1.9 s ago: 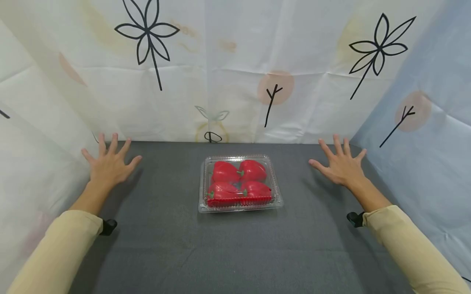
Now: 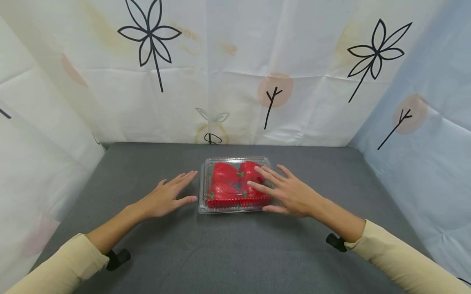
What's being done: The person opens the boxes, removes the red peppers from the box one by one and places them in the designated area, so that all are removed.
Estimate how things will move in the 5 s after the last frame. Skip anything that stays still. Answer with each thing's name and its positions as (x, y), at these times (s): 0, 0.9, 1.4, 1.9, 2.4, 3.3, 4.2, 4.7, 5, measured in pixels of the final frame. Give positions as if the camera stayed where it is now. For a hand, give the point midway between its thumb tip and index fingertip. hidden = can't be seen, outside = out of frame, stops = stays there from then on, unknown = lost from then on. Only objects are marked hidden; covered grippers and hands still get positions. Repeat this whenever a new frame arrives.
left hand: (194, 186) (198, 190) (198, 190) (198, 191) (199, 192) stops
right hand: (256, 199) (243, 209) (234, 210) (225, 211) (220, 212) (212, 212) (213, 206) stops

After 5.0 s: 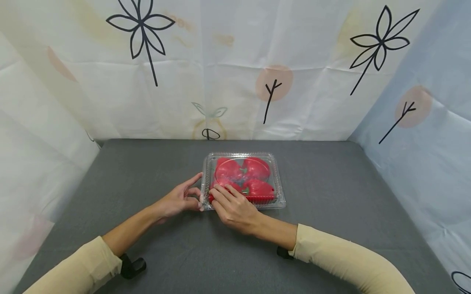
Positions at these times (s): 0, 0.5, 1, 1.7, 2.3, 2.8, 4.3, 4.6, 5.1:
right hand: (212, 204) (213, 202) (213, 204) (245, 189) (260, 183) (263, 184) (269, 186) (269, 184) (272, 160)

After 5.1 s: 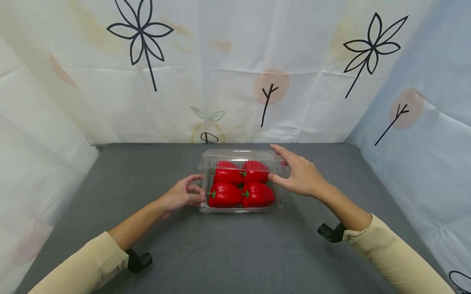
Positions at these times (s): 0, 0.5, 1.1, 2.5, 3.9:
clear plastic clamshell box: (241, 182) (241, 182) (241, 184) (241, 194) (242, 194)
left hand: (202, 187) (201, 193) (200, 198) (202, 203) (202, 204)
right hand: (269, 162) (274, 144) (272, 138) (266, 161) (256, 212)

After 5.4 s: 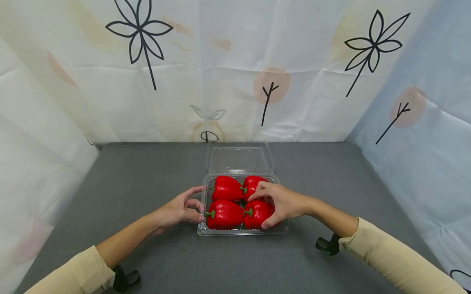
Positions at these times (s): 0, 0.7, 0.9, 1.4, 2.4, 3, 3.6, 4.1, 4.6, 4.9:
red bell pepper: (260, 215) (261, 212) (261, 211) (269, 201) (298, 161) (318, 161) (319, 165) stops
right hand: (253, 215) (255, 208) (255, 205) (262, 194) (298, 153) (320, 151) (321, 156) (313, 155) (279, 167) (263, 182)

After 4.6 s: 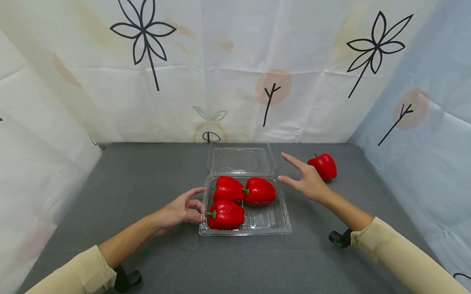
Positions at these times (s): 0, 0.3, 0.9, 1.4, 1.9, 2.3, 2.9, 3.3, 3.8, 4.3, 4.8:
red bell pepper: (260, 191) (260, 191) (260, 192) (259, 193) (259, 194) (260, 194) (271, 182) (284, 171) (295, 166) (296, 170) (295, 170)
right hand: (281, 167) (265, 182) (258, 191) (256, 191) (255, 192) (256, 190) (268, 178) (282, 167) (294, 162) (295, 167) (293, 167)

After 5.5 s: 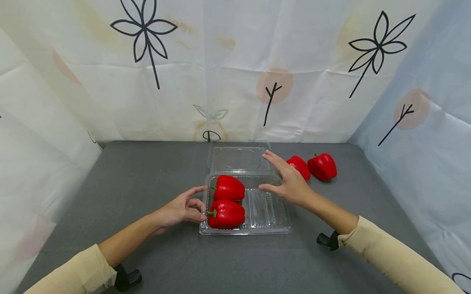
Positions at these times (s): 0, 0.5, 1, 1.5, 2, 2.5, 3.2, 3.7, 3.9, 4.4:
right hand: (261, 172) (240, 203) (232, 212) (227, 212) (224, 215) (224, 215) (224, 213) (225, 213) (225, 212) (226, 209)

